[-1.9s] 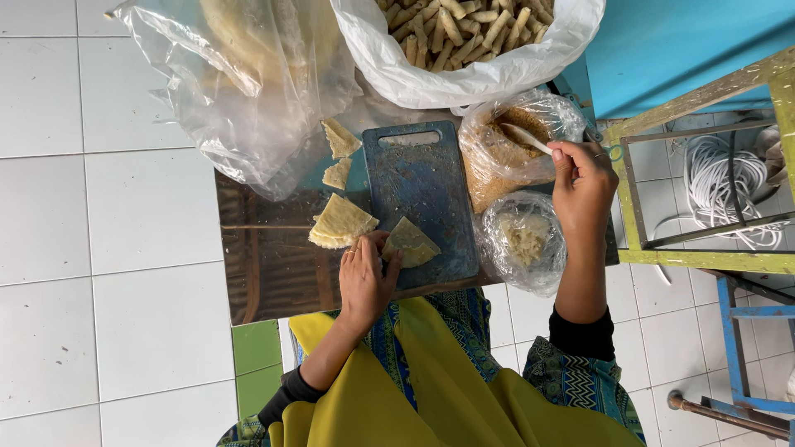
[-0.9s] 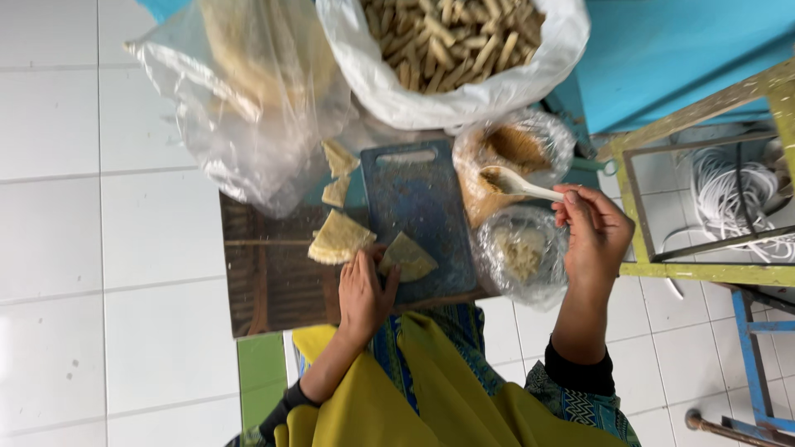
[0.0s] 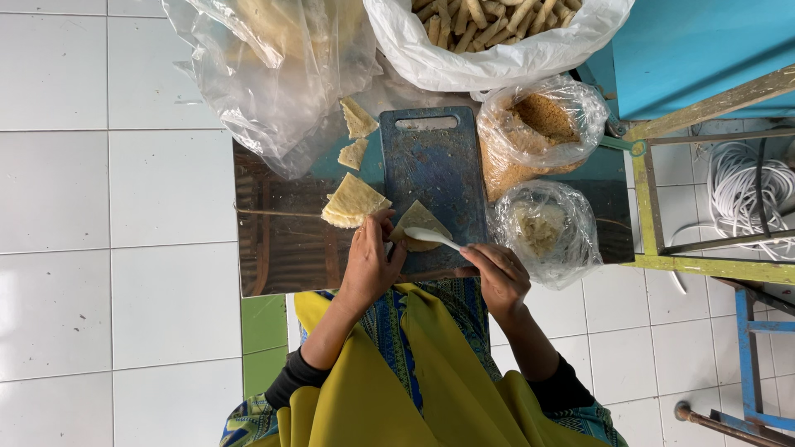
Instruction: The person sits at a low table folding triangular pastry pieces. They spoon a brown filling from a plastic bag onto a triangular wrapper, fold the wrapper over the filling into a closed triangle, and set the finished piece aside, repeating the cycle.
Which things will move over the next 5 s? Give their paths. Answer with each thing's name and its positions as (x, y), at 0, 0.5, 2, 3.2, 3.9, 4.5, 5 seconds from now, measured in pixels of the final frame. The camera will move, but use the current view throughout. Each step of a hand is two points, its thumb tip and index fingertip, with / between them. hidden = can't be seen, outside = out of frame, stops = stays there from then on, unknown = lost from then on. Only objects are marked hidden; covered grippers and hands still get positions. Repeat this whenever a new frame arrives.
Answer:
white plastic spoon: (430, 236) (544, 181) (551, 131) stops
triangular pastry wrapper: (419, 226) (419, 226) (419, 230) (418, 223) (417, 218) (417, 203) (419, 195)
left hand: (402, 243)/(392, 212) (402, 244)/(390, 213) (401, 252)/(405, 242) (408, 246)/(406, 231) (404, 230)/(405, 222) (400, 220)/(410, 186) (348, 206)/(362, 175)
right hand: (460, 261)/(466, 249) (579, 211)/(579, 206) (438, 246)/(448, 223) (422, 242)/(426, 234) (425, 230)/(426, 223) (436, 220)/(429, 185) (433, 206)/(428, 186)

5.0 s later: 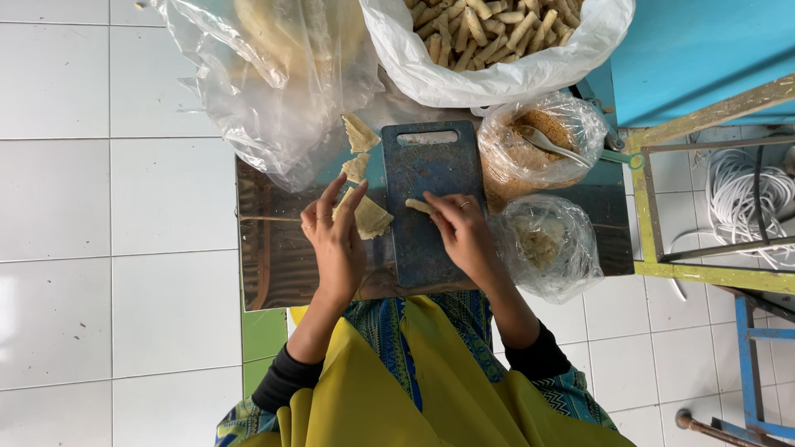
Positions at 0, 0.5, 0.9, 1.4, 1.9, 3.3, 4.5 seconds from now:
triangular pastry wrapper: (420, 206) (514, 24) hidden hidden hidden hidden hidden
triangular pastry wrapper: hidden hidden hidden hidden (357, 208) (395, 197) (441, 222)
left hand: (349, 218)/(363, 187) (343, 229)/(345, 216) (349, 253)/(350, 250) (367, 286)/(368, 279) (345, 237)/(319, 215) (352, 224)/(336, 214) outside
right hand: (434, 217)/(429, 197) (546, 60)/(552, 40) (470, 264)/(459, 257) (423, 290)/(414, 286) (379, 232)/(372, 223) (416, 183)/(405, 182) (568, 269)/(601, 242)

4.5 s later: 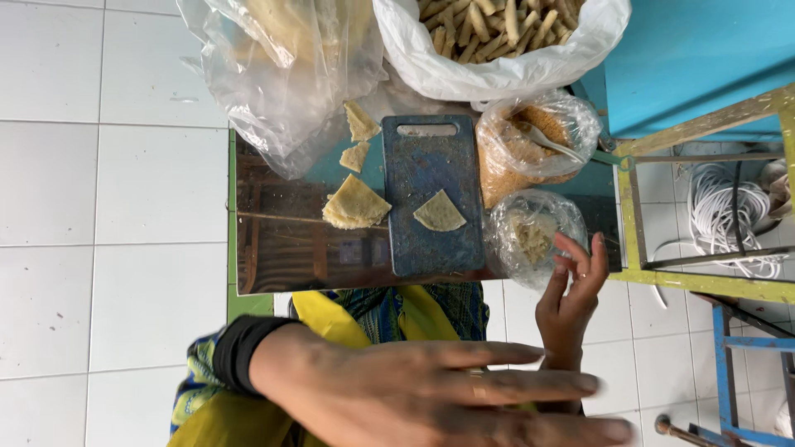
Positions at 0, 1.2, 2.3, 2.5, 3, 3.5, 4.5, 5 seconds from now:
left hand: outside (419, 218)/(411, 215) (424, 219)/(417, 206) stops
right hand: (559, 265)/(592, 238) (466, 241)/(454, 219) (460, 230)/(440, 205) (460, 232)/(437, 217) (466, 228)/(444, 205) (472, 233)/(451, 217) (537, 262)/(541, 251) (518, 252)/(524, 246)

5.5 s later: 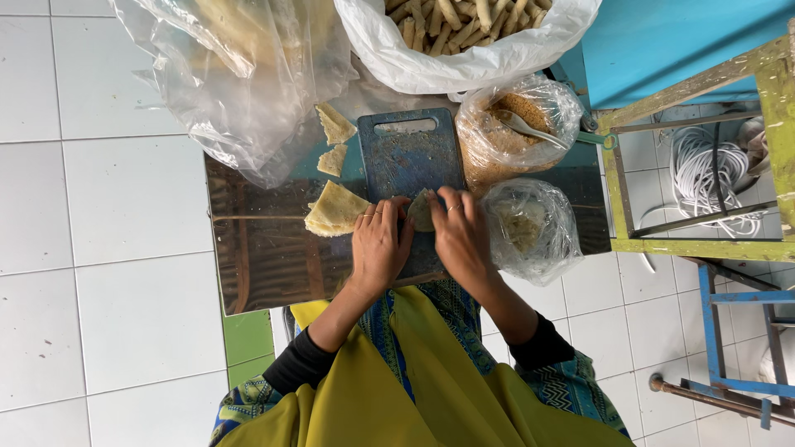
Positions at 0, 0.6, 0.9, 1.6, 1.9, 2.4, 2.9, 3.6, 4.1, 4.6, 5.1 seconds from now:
left hand: (410, 217)/(404, 203) (408, 217)/(403, 201) (410, 218)/(404, 202) (404, 218)/(402, 200) (406, 217)/(403, 201) (365, 192)/(356, 181) (383, 198)/(371, 187) (420, 219)/(420, 208) (473, 182)/(494, 143) (471, 191)/(506, 162) (399, 220)/(393, 207)
right hand: (438, 217)/(432, 197) (439, 227)/(418, 205) (458, 236)/(442, 206) (440, 230)/(416, 208) (455, 232)/(431, 211) (477, 229)/(453, 219) (543, 141)/(551, 128) (558, 136)/(560, 125) (571, 140)/(571, 128) (559, 137)/(555, 126) (561, 137)/(561, 128)

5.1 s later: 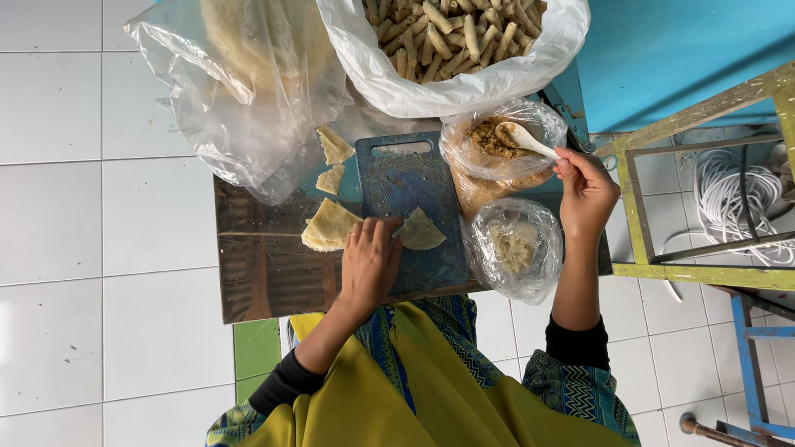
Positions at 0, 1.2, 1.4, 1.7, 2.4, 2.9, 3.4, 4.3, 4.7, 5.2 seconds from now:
white plastic spoon: (525, 140) (450, 224) (443, 236) (439, 234) (540, 135) (529, 144) stops
triangular pastry wrapper: (420, 231) (420, 231) (420, 231) (420, 231) (420, 231) (420, 229) (419, 225) (418, 223) (419, 221) (424, 215)
left hand: (399, 237)/(394, 225) (423, 250)/(404, 224) (426, 251)/(405, 222) (427, 249)/(406, 221) (409, 242)/(402, 216) (407, 249)/(405, 223) (410, 234)/(409, 232) (415, 229)/(408, 224) (414, 224)/(412, 222) (417, 202)/(414, 176)
right hand: (561, 158)/(561, 150) (494, 242)/(490, 231) (481, 252)/(479, 240) (482, 253)/(475, 245) (568, 170)/(565, 159) (440, 238)/(447, 233) (426, 245)/(434, 227) (433, 228)/(438, 225) (431, 229)/(434, 222) (445, 234)/(436, 210)

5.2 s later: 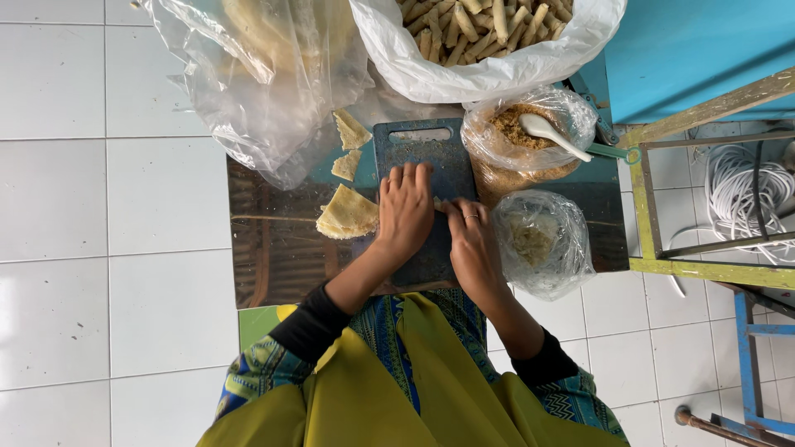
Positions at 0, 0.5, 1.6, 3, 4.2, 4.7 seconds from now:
triangular pastry wrapper: hidden hidden (412, 175) (419, 213) (427, 216) (427, 216)
torn wrapper scrap: (347, 165) (347, 165) (347, 165) (406, 212) hidden hidden
left hand: (430, 191)/(428, 164) (361, 187)/(354, 170) (344, 224)/(341, 206) (411, 214)/(402, 199) (409, 218)/(399, 213) (409, 217)/(399, 214)
right hand: (457, 224)/(448, 200) (447, 203)/(447, 182) (433, 167)/(426, 166) (427, 226)/(432, 211) (546, 267)/(537, 241) (542, 268)/(532, 257)

